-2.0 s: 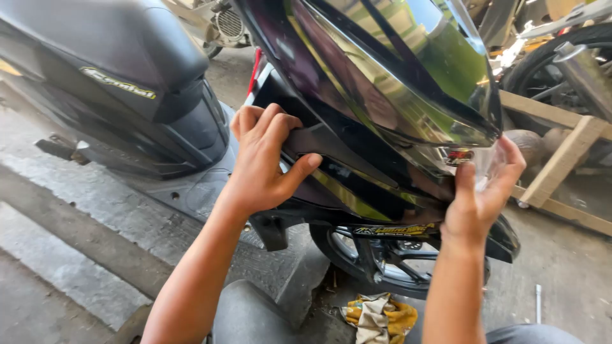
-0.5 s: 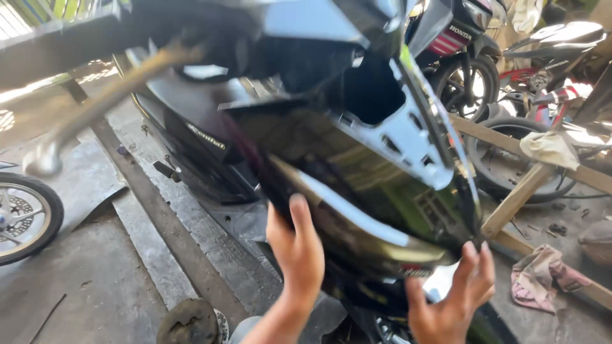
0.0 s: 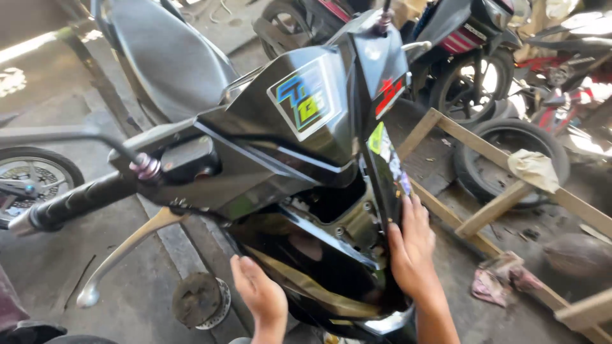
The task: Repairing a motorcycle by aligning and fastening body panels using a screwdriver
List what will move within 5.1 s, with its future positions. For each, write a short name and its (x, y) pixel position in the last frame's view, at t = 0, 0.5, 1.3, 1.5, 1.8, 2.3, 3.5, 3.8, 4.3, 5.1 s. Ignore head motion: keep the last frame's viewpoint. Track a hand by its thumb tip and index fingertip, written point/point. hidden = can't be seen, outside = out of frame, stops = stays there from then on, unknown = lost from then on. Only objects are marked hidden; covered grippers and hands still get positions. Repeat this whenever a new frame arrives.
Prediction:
black scooter front fairing with stickers: (330, 263) (345, 291) (344, 299) (353, 296) (364, 279) (345, 268) (316, 322) (304, 265) (320, 246) (305, 251)
left hand: (246, 263)/(251, 251) (218, 250)/(229, 257) (234, 288)/(214, 289) (230, 283)/(245, 281) (271, 297)/(253, 296) (377, 296)/(356, 290) (377, 302)/(369, 309) (361, 258)/(356, 266) (373, 231)/(367, 241) (374, 276)/(366, 291)
right hand: (393, 229)/(406, 200) (363, 163)/(351, 164) (380, 206)/(368, 201) (380, 205)/(372, 206) (390, 217)/(374, 210) (443, 321)/(420, 308) (322, 218)/(321, 234) (342, 192)/(328, 200) (353, 219)/(332, 197) (334, 200)/(325, 203)

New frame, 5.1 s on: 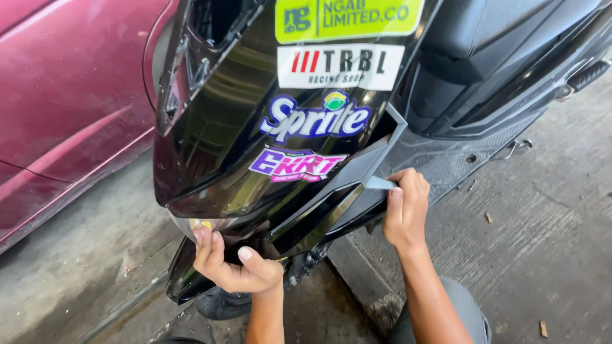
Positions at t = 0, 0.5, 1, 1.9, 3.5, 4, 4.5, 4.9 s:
black scooter front fairing with stickers: (268, 134) (258, 123) (236, 116) (243, 119) (316, 140) (318, 135) (317, 132) (296, 146)
left hand: (243, 250)/(219, 235) (355, 229)/(333, 213) (411, 179)/(413, 148) (383, 245)/(359, 225) unknown
right hand: (392, 190)/(386, 183) (411, 182)/(402, 166) (436, 167)/(431, 142) (436, 153)/(408, 157) (399, 242)/(401, 235) (383, 224)/(389, 210) (378, 208)/(389, 182) (353, 228)/(396, 178)

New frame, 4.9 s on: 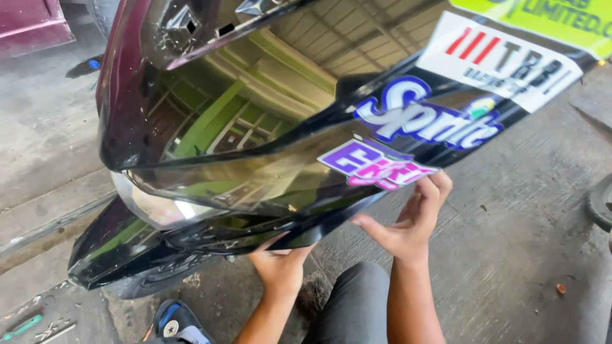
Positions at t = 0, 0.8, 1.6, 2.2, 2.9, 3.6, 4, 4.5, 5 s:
black scooter front fairing with stickers: (296, 119) (300, 143) (317, 127) (306, 111) (330, 106) (339, 117) (278, 104) (277, 94) (287, 82)
left hand: (314, 237)/(299, 221) (259, 270)/(256, 301) (297, 256)/(229, 254) (312, 229)/(259, 203) outside outside outside outside outside
right hand: (353, 219)/(411, 172) (410, 209)/(387, 195) (441, 182)/(419, 182) (365, 190)/(374, 145) (420, 171)/(407, 127) (543, 37)/outside outside outside outside

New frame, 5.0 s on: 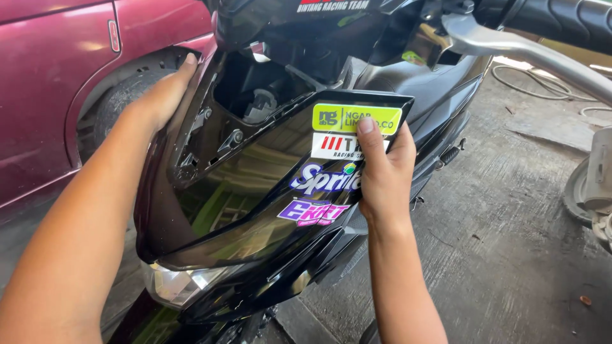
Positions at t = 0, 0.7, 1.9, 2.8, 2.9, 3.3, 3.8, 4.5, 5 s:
black scooter front fairing with stickers: (253, 191) (239, 194) (279, 190) (269, 210) (268, 210) (266, 200) (264, 198) (240, 199) (247, 201)
left hand: (189, 58)/(198, 77) (141, 121)/(167, 120) (312, 302)/(264, 276) (240, 282)/(179, 271) (250, 279)/(189, 263) (295, 271)/(253, 243) (316, 287)/(308, 270) (321, 310)/(328, 280) (351, 294)/(349, 259)
right hand: (367, 123)/(365, 119) (287, 196)/(319, 181) (320, 197)/(342, 178) (342, 211)/(347, 176) (342, 210)/(346, 178) (341, 208)/(343, 184) (327, 269)/(334, 249) (376, 219)/(349, 232) (364, 230)/(349, 238)

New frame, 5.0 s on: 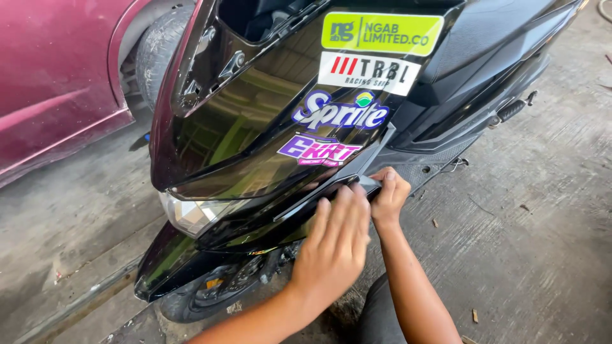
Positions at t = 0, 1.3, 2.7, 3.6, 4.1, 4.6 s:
black scooter front fairing with stickers: (263, 134) (273, 141) (248, 159) (278, 136) (254, 158) (274, 146)
left hand: (362, 233)/(363, 197) (390, 207)/(385, 190) (333, 246)/(329, 235) (300, 286)/(297, 288) (255, 249)/(207, 232) (274, 255)/(259, 244)
right hand: (389, 173)/(373, 182) (416, 182)/(391, 184) (385, 196)/(378, 186) (376, 181)/(370, 190) (386, 187)/(374, 189) (395, 178)/(390, 199)

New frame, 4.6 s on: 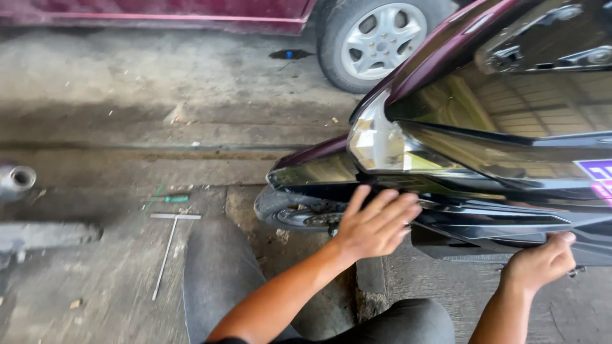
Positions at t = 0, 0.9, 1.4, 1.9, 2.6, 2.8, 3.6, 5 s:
black scooter front fairing with stickers: (497, 129) (559, 137) (559, 137) hidden hidden hidden hidden hidden
left hand: (412, 223)/(419, 205) (420, 263)/(458, 221) (350, 285)/(370, 274) (124, 269)/(134, 277) (232, 276)/(234, 275) (235, 284)/(237, 282) (209, 297)/(211, 291) (193, 299)/(205, 283)
right hand: (573, 239)/(544, 253) (452, 302)/(479, 268) (357, 265)/(372, 249) (293, 320)/(299, 319) (288, 325)/(287, 321) (254, 309)/(258, 310) (225, 275)/(228, 272) (215, 259)/(209, 256)

